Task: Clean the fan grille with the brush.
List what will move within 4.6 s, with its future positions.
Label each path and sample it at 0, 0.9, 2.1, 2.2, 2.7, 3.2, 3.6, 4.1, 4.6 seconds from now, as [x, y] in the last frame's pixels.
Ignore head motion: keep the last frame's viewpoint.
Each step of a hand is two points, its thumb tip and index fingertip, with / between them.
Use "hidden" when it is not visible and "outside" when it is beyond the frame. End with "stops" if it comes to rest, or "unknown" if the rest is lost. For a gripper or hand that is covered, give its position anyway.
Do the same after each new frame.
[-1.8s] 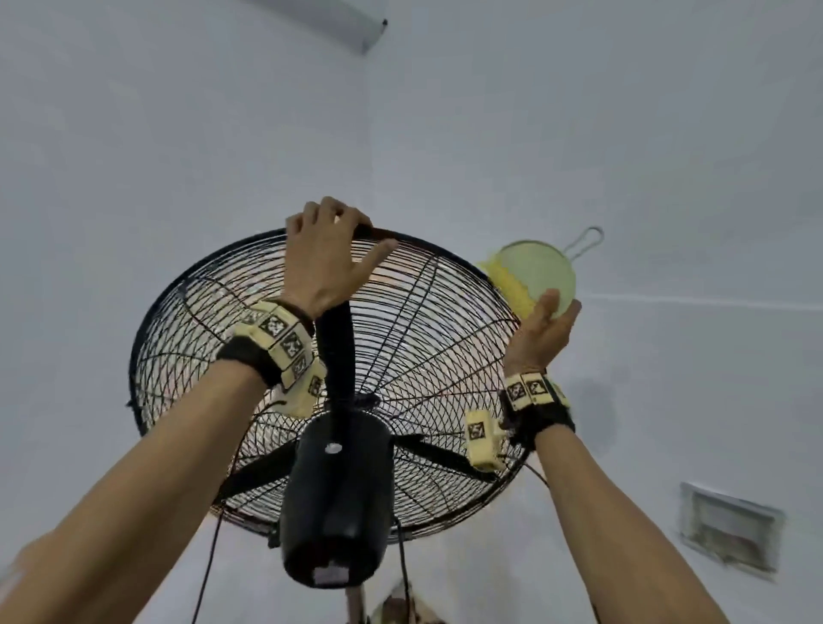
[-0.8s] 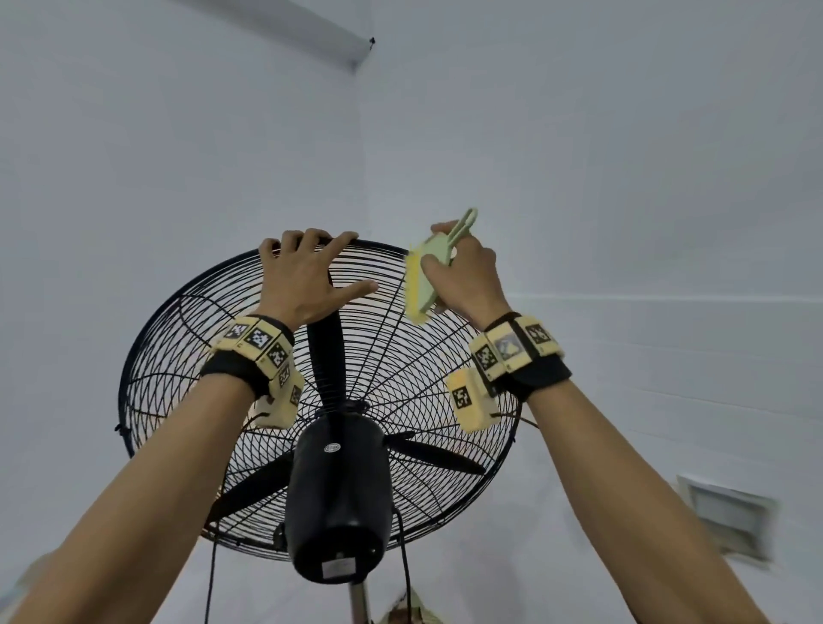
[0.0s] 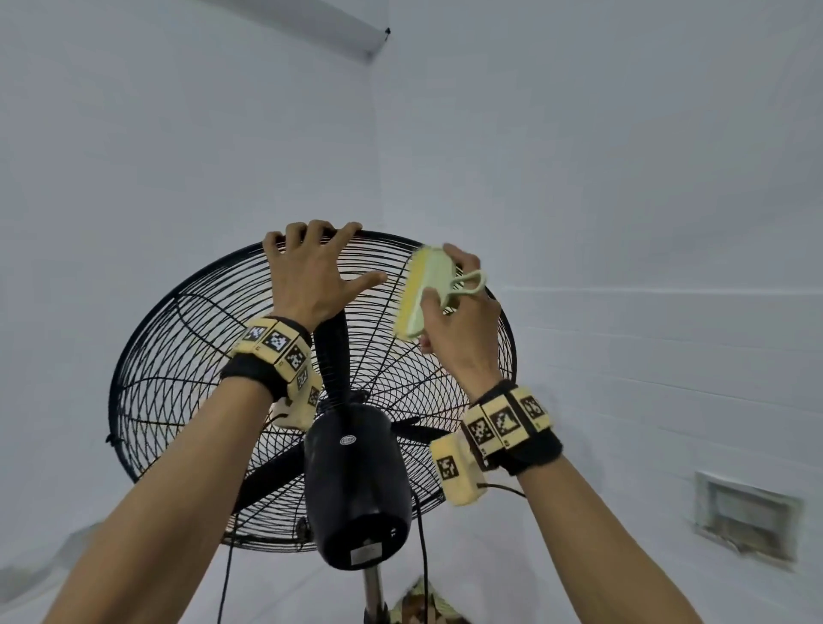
green hand brush with yellow bristles: [426, 288] [432, 291] [389, 370] [391, 375] [394, 389] [395, 373] [404, 356] [388, 384] [414, 352]
left hand: [387, 273]/[354, 228] [355, 311]/[310, 227] stops
right hand: [434, 285]/[448, 246] [430, 313]/[463, 275] [395, 394]/[415, 353] [399, 397]/[419, 357] [401, 417]/[404, 396] [409, 387]/[414, 377] [415, 380]/[419, 374] [403, 396]/[408, 392] [423, 375]/[429, 368]

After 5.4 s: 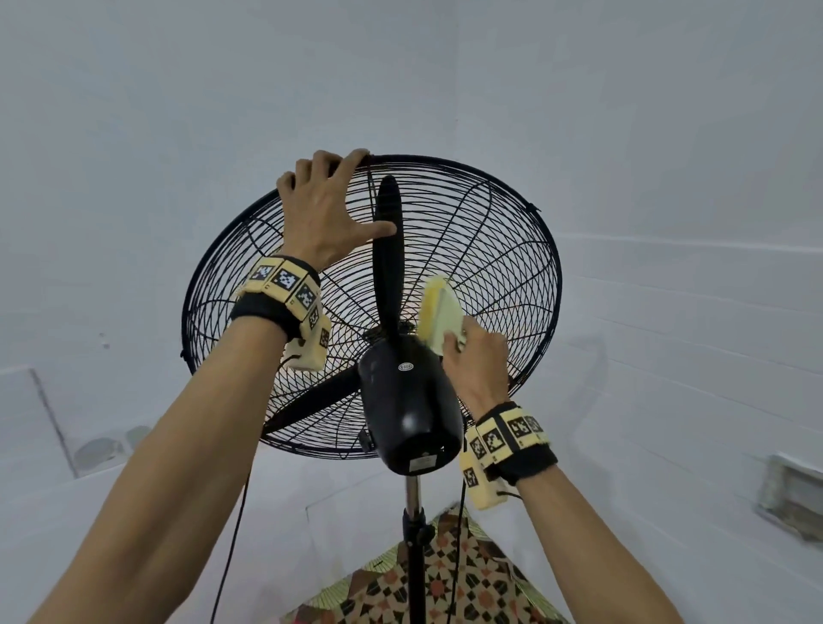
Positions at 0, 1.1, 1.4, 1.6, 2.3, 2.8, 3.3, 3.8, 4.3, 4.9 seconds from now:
green hand brush with yellow bristles: [440, 314] [438, 311] [436, 311] [431, 303] [453, 308] [445, 297] [401, 303] [468, 281] [410, 279] [475, 268]
left hand: [396, 226]/[358, 156] [401, 235]/[350, 160] [402, 236]/[352, 161] [405, 237]/[356, 162] [398, 238]/[352, 160] [378, 255]/[347, 161] [376, 255]/[342, 161] [374, 254]/[341, 159] [379, 249]/[346, 160] [379, 244]/[344, 162]
right hand: [446, 330]/[452, 332] [433, 340]/[432, 330] [434, 341]/[431, 332] [418, 333]/[418, 320] [454, 338]/[462, 320] [438, 330]/[446, 311] [418, 334]/[422, 316] [462, 312]/[473, 295] [414, 317]/[419, 297] [466, 292]/[481, 271]

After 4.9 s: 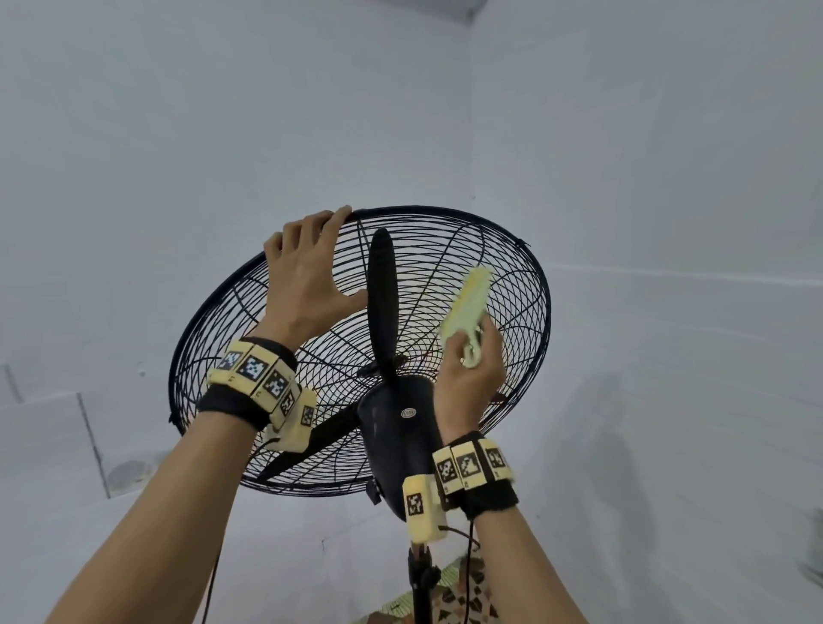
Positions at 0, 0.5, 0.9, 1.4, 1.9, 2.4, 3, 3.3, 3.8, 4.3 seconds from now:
green hand brush with yellow bristles: [467, 308] [388, 304] [386, 296] [473, 292] [445, 259] [394, 280] [461, 235] [505, 245] [468, 228] [382, 239]
black pedestal fan: [368, 356] [367, 357] [367, 357] [365, 358] [365, 358] [364, 359] [358, 363] [356, 367] stops
left hand: [371, 287]/[343, 213] [372, 289]/[345, 211] [374, 291]/[346, 212] [369, 290]/[343, 212] [372, 293]/[345, 214] [372, 293]/[342, 214] [371, 305]/[345, 219] [370, 312]/[340, 224] stops
right hand: [458, 330]/[473, 310] [401, 338]/[409, 310] [403, 328]/[409, 300] [465, 311]/[478, 292] [441, 283]/[451, 259] [414, 297]/[417, 273] [466, 244]/[466, 243] [518, 243]/[515, 250] [471, 225]/[467, 235] [407, 206]/[406, 233]

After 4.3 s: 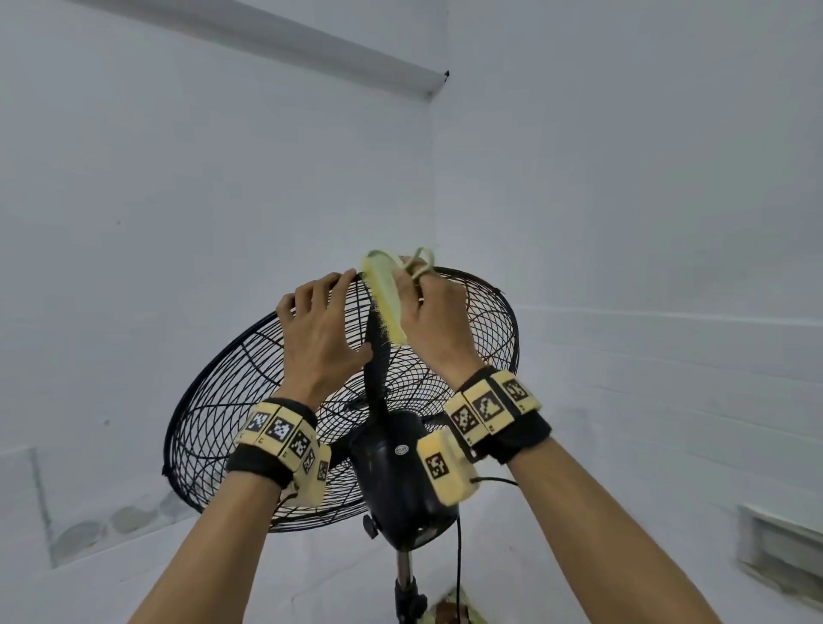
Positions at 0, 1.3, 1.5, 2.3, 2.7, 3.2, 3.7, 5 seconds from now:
green hand brush with yellow bristles: [386, 289] [383, 258] [370, 288] [375, 285] [379, 293] [388, 281] [389, 328] [402, 334]
left hand: [369, 349]/[345, 277] [369, 341]/[321, 273] [366, 336]/[320, 273] [368, 316]/[335, 261] [359, 328]/[340, 264] [362, 327]/[343, 265] [360, 327]/[341, 264] [355, 329]/[337, 266]
right hand: [408, 265]/[404, 284] [391, 231]/[392, 211] [372, 248]/[368, 241] [374, 256]/[376, 243] [382, 283]/[387, 258] [402, 301]/[406, 272] [407, 337]/[405, 311] [419, 357]/[424, 332]

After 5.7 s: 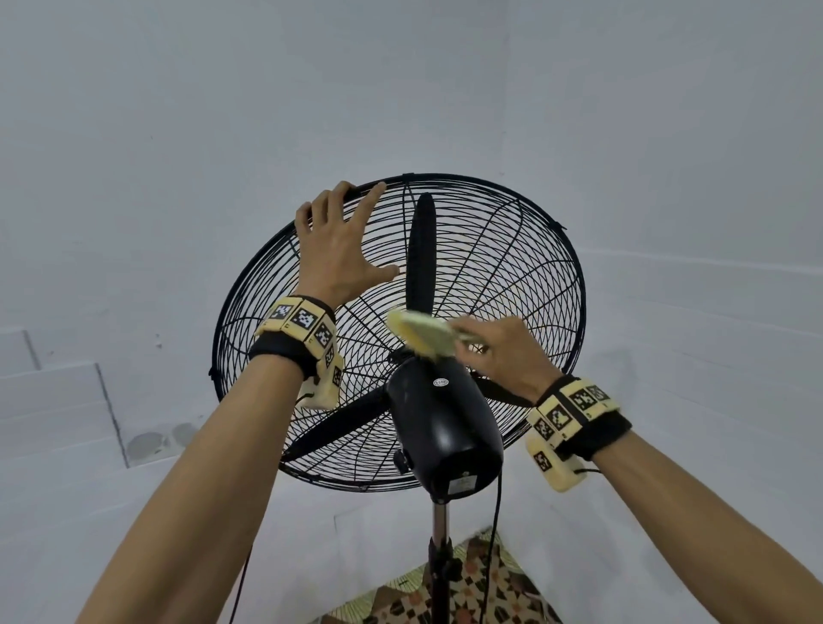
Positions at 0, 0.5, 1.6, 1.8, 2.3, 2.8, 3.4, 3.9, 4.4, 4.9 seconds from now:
green hand brush with yellow bristles: [423, 333] [414, 328] [460, 251] [526, 191] [542, 213] [613, 185] [660, 157] [518, 303] [477, 300] [517, 179]
black pedestal fan: [405, 345] [406, 346] [402, 343] [402, 343] [411, 339] [496, 349] [577, 411] [487, 445] [458, 433] [447, 421]
left hand: [395, 268]/[374, 185] [375, 264]/[376, 186] [369, 243]/[373, 189] [363, 236]/[371, 190] [360, 237]/[367, 206] [626, 330]/[517, 234] [611, 348]/[512, 253] [333, 303]/[347, 271] [248, 308]/[246, 264] [419, 272]/[326, 210]
right hand: [455, 338]/[446, 323] [451, 339]/[439, 321] [488, 272]/[489, 260] [551, 219]/[553, 208] [567, 233]/[570, 245] [660, 217]/[660, 228] [690, 213]/[675, 228] [533, 307]/[537, 290] [485, 318]/[485, 326] [531, 185]/[535, 178]

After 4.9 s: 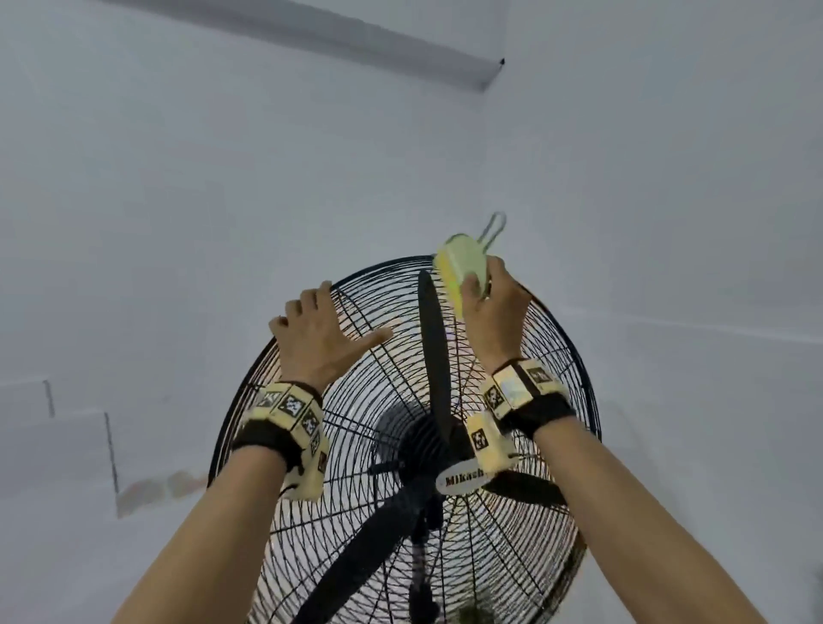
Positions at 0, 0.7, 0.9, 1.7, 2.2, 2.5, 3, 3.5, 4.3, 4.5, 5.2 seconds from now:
green hand brush with yellow bristles: [463, 266] [356, 250] [427, 221] [444, 235] [419, 257] [456, 254] [377, 291] [426, 280] [360, 310] [438, 288] [447, 298]
left hand: [392, 333]/[324, 285] [391, 349]/[320, 300] [388, 351]/[317, 304] [396, 349]/[322, 303] [398, 349]/[324, 301] [399, 349]/[324, 303] [399, 348]/[324, 301] [391, 350]/[314, 303] [378, 373]/[332, 291] [382, 362]/[334, 289] [382, 361]/[334, 288]
right hand: [472, 271]/[476, 265] [370, 258]/[365, 257] [427, 227]/[433, 238] [443, 246]/[450, 249] [426, 272]/[425, 269] [463, 265]/[466, 262] [396, 293]/[395, 283] [440, 289]/[440, 285] [360, 314]/[358, 285] [443, 278]/[447, 265] [451, 305]/[455, 288]

